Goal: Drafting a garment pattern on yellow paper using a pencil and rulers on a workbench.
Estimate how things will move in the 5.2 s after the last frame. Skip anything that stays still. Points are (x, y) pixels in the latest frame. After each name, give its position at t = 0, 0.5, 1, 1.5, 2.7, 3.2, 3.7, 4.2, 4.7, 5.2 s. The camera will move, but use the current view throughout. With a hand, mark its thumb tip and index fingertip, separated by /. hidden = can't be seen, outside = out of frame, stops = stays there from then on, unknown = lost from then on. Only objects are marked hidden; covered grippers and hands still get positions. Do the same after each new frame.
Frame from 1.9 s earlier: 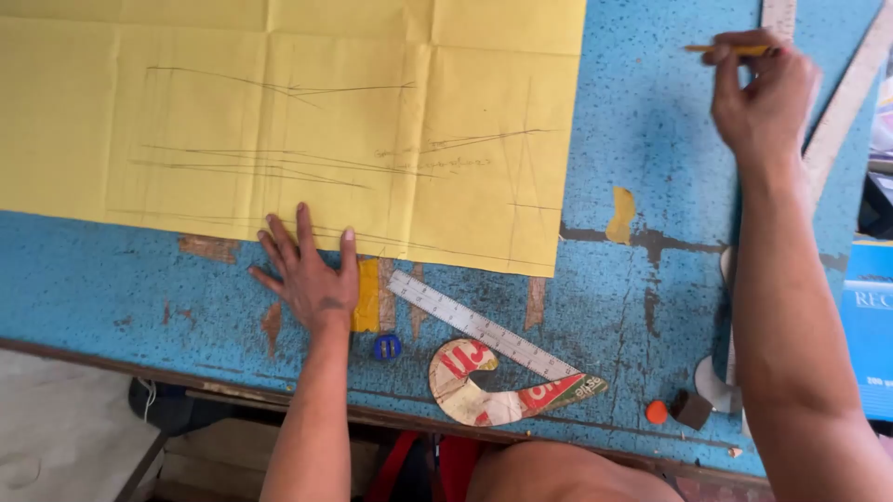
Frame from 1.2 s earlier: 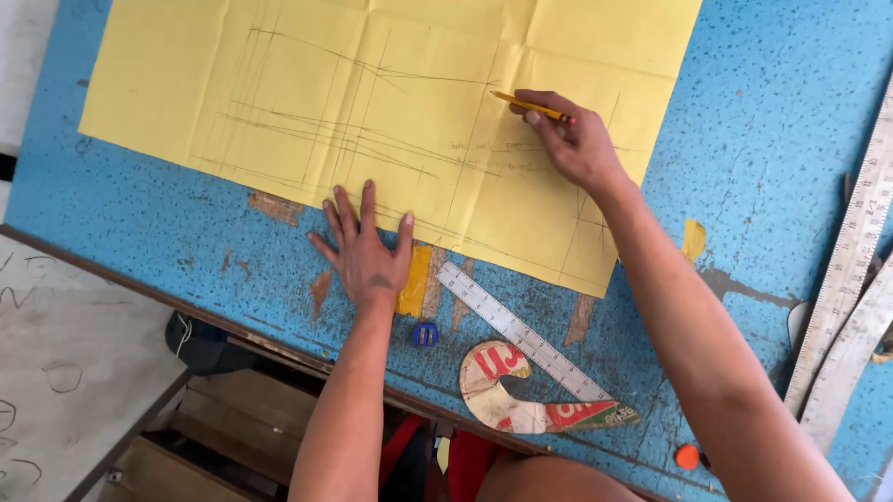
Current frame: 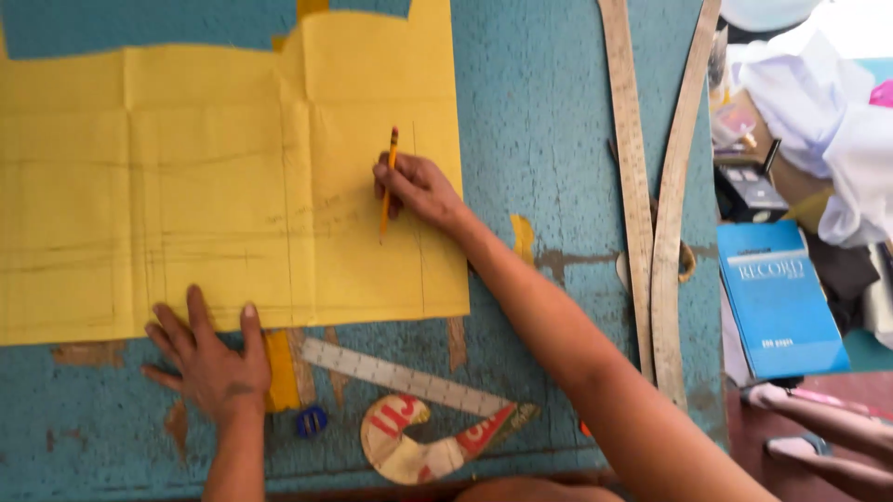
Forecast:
yellow pencil: (389, 183) (392, 189) (392, 190) (393, 188) (392, 189) (383, 180) (415, 149) (415, 256) (511, 359) (474, 309)
right hand: (376, 167)/(383, 192) (372, 174)/(392, 199) (370, 173)/(392, 197) (371, 173)/(394, 196) (373, 170)/(385, 202) (369, 172)/(375, 201) (410, 133)/(401, 163) (405, 261)/(387, 278) (510, 395)/(476, 407) (496, 306)/(485, 345)

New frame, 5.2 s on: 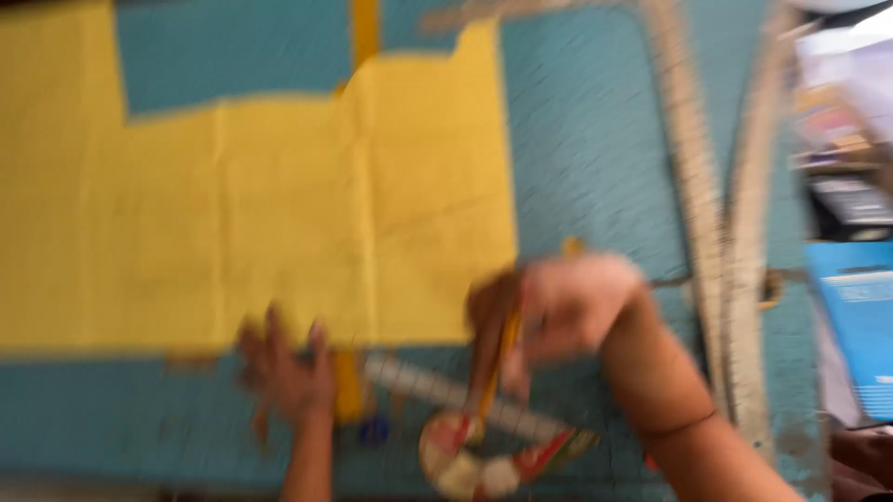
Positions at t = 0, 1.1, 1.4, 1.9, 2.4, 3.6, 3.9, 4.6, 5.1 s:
yellow pencil: (502, 356) (518, 170) (615, 166) (673, 67) (559, 222) (360, 175) (421, 159) (436, 126) (453, 90)
right hand: (522, 357)/(515, 390) (499, 174)/(481, 165) (588, 167)/(579, 130) (543, 150)/(702, 24) (536, 236)/(512, 215) (377, 149)/(384, 157) (408, 157)/(413, 163) (514, 21)/(524, 59) (455, 101)/(439, 95)

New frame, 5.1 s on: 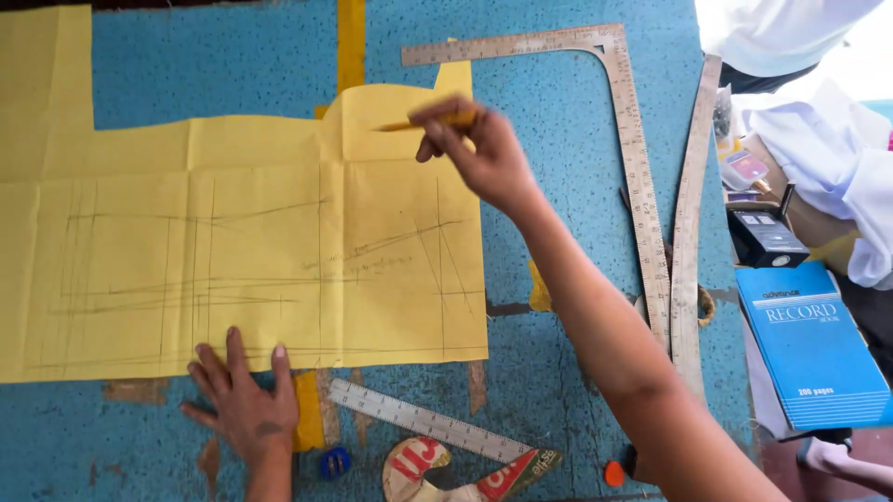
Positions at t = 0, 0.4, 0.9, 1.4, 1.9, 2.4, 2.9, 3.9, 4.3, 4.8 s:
yellow pencil: (430, 123) (458, 167) (455, 166) (455, 169) (456, 167) (457, 166) (456, 166) (512, 192) (822, 175) (496, 309)
left hand: (277, 347)/(230, 330) (281, 347)/(231, 331) (280, 347)/(230, 333) (281, 346)/(231, 332) (282, 347)/(231, 332) (281, 351)/(234, 334) (280, 344)/(231, 332) (273, 352)/(230, 337) (290, 341)/(253, 329) (313, 364)/(287, 338)
right hand: (431, 132)/(417, 126) (456, 180)/(444, 166) (456, 182)/(441, 167) (456, 182)/(440, 167) (456, 181)/(441, 166) (456, 180)/(441, 165) (456, 180)/(441, 165) (501, 222)/(500, 185) (722, 193)/(833, 140) (468, 313)/(497, 330)

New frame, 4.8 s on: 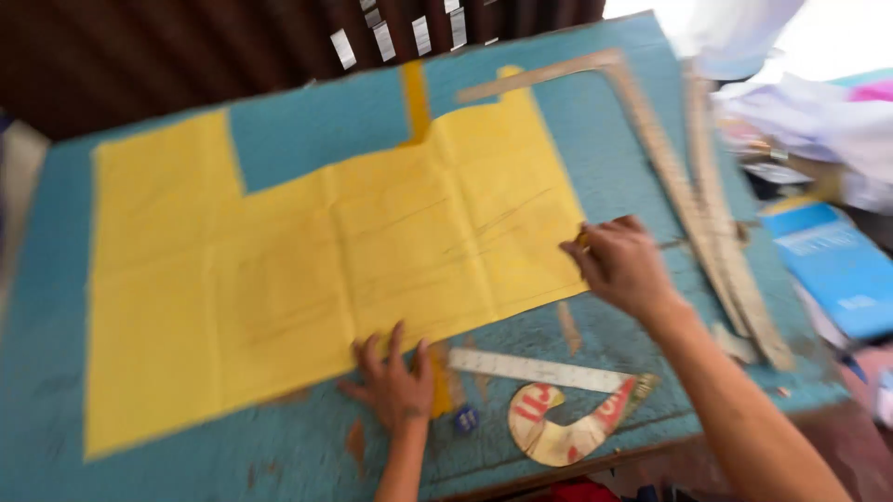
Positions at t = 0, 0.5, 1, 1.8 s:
yellow pencil: (582, 240) (620, 333) (648, 402) (680, 384)
large yellow pattern paper: (328, 265) (325, 270) (334, 262) (343, 243)
left hand: (424, 343)/(400, 325) (443, 297)/(417, 264) (466, 292)/(445, 256) (475, 283)/(453, 246)
right hand: (562, 246)/(585, 258) outside (647, 409)/(639, 376) (670, 385)/(661, 367)

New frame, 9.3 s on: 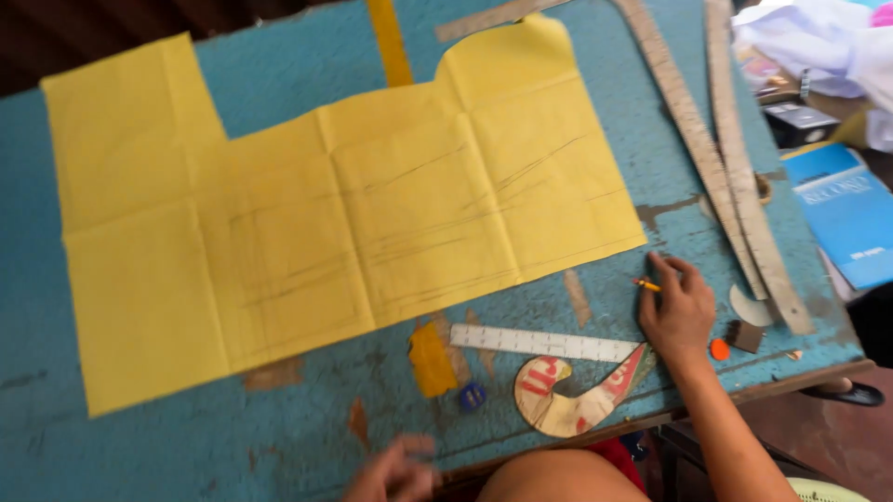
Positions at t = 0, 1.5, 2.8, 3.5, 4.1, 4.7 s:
yellow pencil: (652, 287) (470, 139) (478, 142) (480, 137) stops
large yellow pattern paper: (342, 216) (339, 217) (370, 223) stops
left hand: (430, 476)/(435, 444) (340, 301)/(298, 302) stops
right hand: (651, 285)/(653, 255) (468, 132)/(464, 136) (469, 141)/(468, 150) (470, 133)/(471, 149) (474, 138)/(498, 150) (480, 134)/(487, 153)

